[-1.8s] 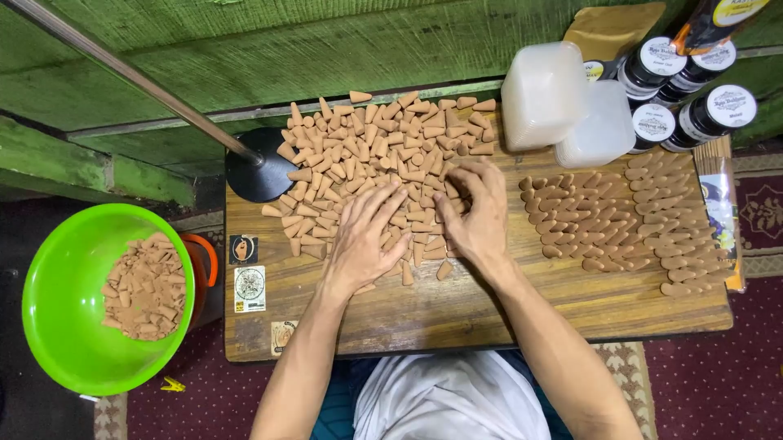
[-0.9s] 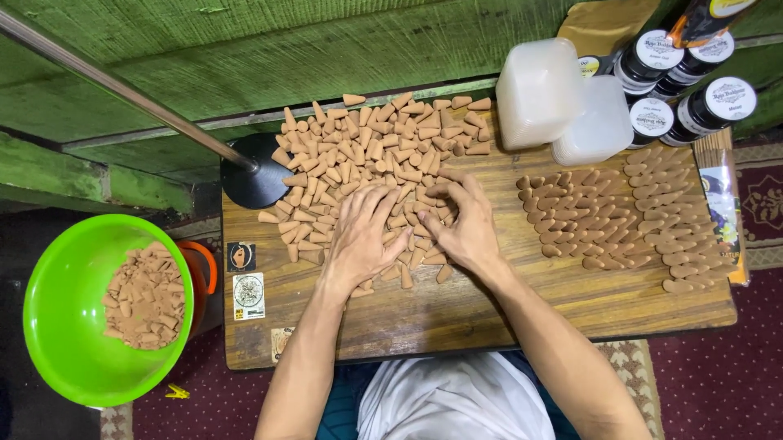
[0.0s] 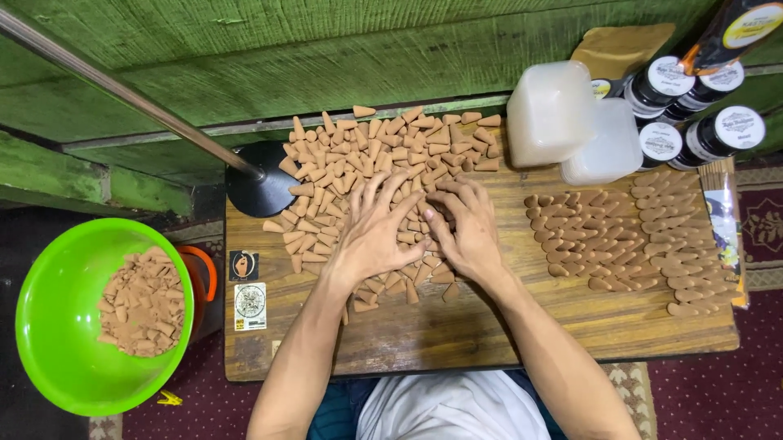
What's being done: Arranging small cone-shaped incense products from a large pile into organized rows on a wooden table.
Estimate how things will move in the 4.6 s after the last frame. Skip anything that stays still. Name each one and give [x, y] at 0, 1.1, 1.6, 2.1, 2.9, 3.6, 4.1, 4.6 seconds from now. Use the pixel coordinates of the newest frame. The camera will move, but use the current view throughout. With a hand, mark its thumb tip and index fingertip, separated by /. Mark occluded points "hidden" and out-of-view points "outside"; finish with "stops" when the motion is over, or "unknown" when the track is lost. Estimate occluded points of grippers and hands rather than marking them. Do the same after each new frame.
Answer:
left hand: [426, 248]/[419, 198] [433, 240]/[433, 183] [428, 238]/[429, 214] [410, 210]/[413, 210] [417, 202]/[406, 186] [434, 184]/[424, 154] [419, 181]/[410, 168] [416, 183]/[409, 162]
right hand: [424, 213]/[426, 199] [422, 200]/[436, 174] [442, 169]/[456, 141] [434, 186]/[437, 175] [434, 190]/[437, 176] [433, 163]/[431, 144] [423, 163]/[432, 149] [418, 170]/[427, 164]

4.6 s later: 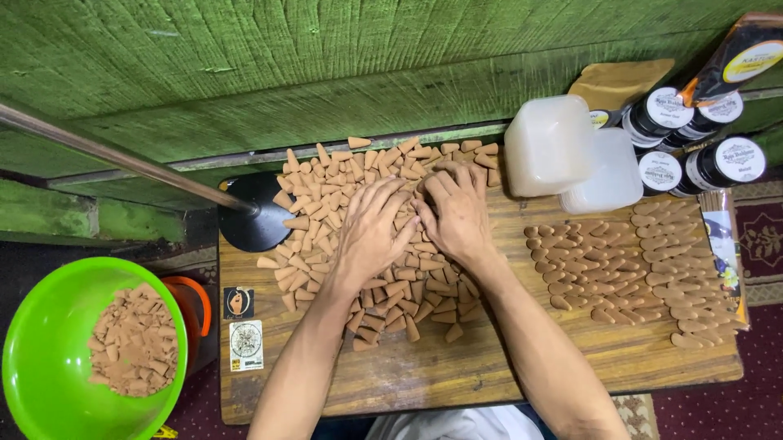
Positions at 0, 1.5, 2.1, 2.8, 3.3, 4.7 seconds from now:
small brown incense cone: hidden [545, 355] [585, 350] [581, 347] [582, 331] [587, 320]
left hand: [416, 219]/[408, 197] [563, 382]/[559, 370] [597, 367]/[597, 359] [586, 375]/[590, 367] [579, 366]/[591, 345] [570, 363]/[591, 336]
right hand: [416, 204]/[426, 197] [554, 382]/[562, 364] [599, 377]/[608, 363] [581, 377]/[591, 365] [579, 369]/[594, 348] [579, 365]/[596, 341]

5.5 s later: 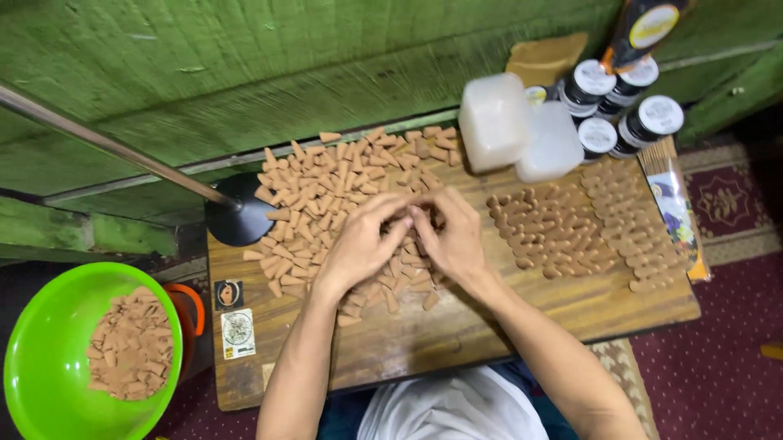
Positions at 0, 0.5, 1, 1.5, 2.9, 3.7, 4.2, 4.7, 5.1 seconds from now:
small brown incense cone: hidden hidden hidden hidden [367, 191] [489, 291] [534, 294] [532, 289] [534, 279]
left hand: [407, 223]/[416, 202] [383, 182]/[383, 160] [380, 188]/[381, 159] [381, 175]/[381, 158] [367, 199]/[364, 186] [490, 301]/[489, 290] [534, 299]/[536, 291] [531, 308]/[530, 304] [531, 304]/[536, 290]
right hand: [410, 210]/[412, 205] [396, 169]/[399, 159] [391, 167]/[396, 159] [391, 173]/[392, 162] [365, 206]/[371, 184] [489, 326]/[498, 296] [530, 329]/[541, 301] [525, 325]/[534, 301] [526, 320]/[538, 292]

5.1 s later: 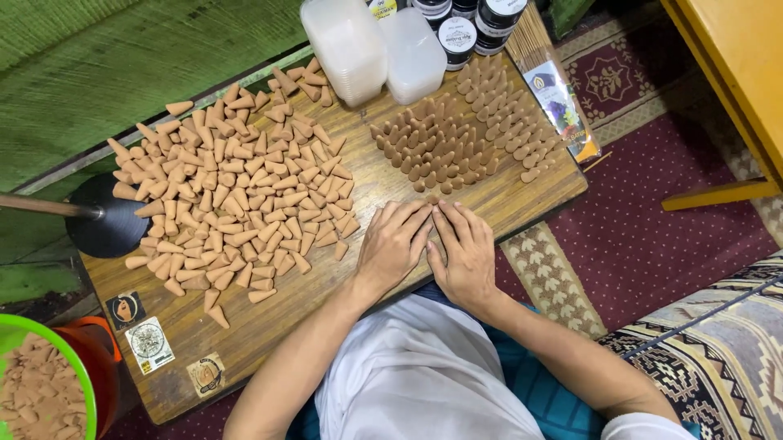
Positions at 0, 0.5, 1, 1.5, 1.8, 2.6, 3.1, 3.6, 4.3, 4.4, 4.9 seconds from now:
left hand: [431, 224]/[432, 209] [428, 223]/[434, 204] [419, 237]/[427, 215] [334, 266]/[341, 255] [256, 270]/[258, 263] [238, 272]/[231, 266] [228, 271]/[216, 264] [176, 223]/[134, 203] [175, 224]/[169, 202] [174, 224]/[172, 203] [179, 228]/[178, 206]
right hand: [428, 240]/[433, 210] [428, 238]/[437, 205] [425, 238]/[428, 211] [344, 262]/[340, 245] [281, 263]/[280, 246] [259, 260]/[260, 252] [245, 267]/[251, 257] [216, 212]/[205, 197] [203, 217]/[180, 197] [192, 219]/[176, 205] [183, 217]/[174, 198]

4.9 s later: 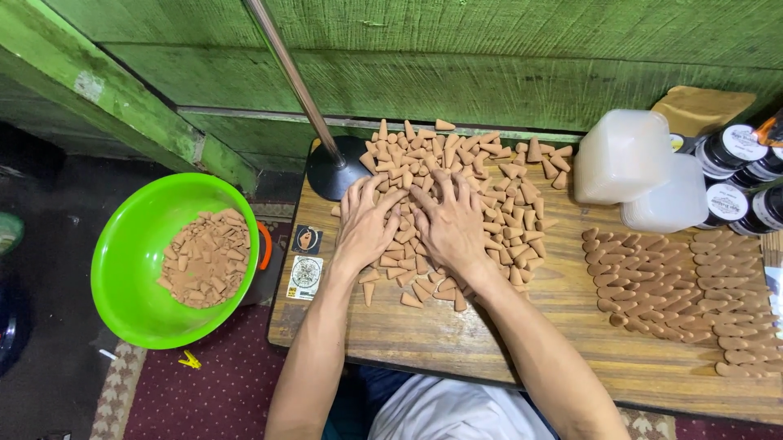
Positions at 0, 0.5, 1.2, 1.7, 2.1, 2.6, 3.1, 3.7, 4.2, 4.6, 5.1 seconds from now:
small brown incense cone: hidden hidden hidden hidden hidden [423, 155] [459, 219] [560, 319] [601, 335] [604, 332] [606, 324]
left hand: [396, 213]/[404, 196] [397, 216]/[399, 188] [418, 196]/[413, 164] [415, 202]/[411, 182] [414, 194]/[404, 167] [415, 194]/[407, 170] [461, 226]/[459, 210] [575, 326]/[576, 313] [617, 343]/[622, 336] [618, 343]/[622, 333] [619, 332]/[624, 327]
right hand: [412, 210]/[412, 191] [417, 221]/[416, 203] [424, 200]/[433, 168] [427, 194]/[430, 183] [417, 160]/[422, 152] [426, 163]/[427, 151] [469, 225]/[463, 206] [569, 335]/[574, 321] [609, 363]/[621, 342] [609, 360]/[623, 341] [604, 355]/[618, 335]

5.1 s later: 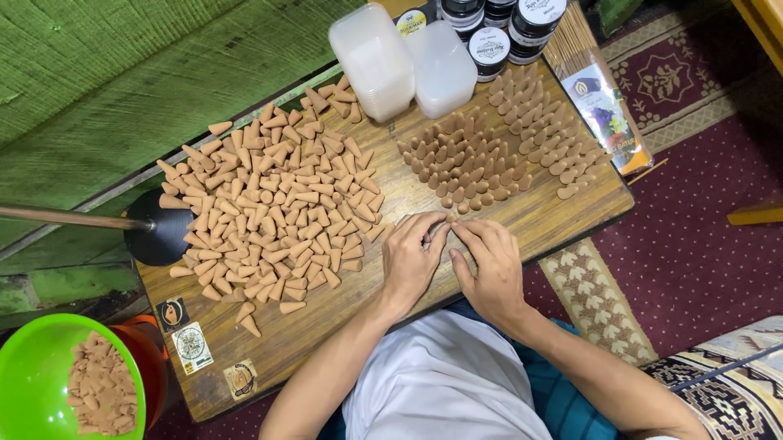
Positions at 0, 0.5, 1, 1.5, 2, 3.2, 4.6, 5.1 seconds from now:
left hand: [449, 225]/[448, 219] [446, 222]/[447, 218] [446, 221]/[450, 218] [434, 229]/[444, 228] [352, 242]/[354, 233] [212, 198]/[195, 185] [198, 198]/[198, 188] [206, 196]/[201, 184]
right hand: [451, 250]/[451, 227] [449, 248]/[452, 223] [449, 248]/[451, 222] [444, 251]/[444, 229] [366, 256]/[358, 237] [207, 185]/[201, 166] [214, 193]/[217, 184] [202, 190]/[207, 184]

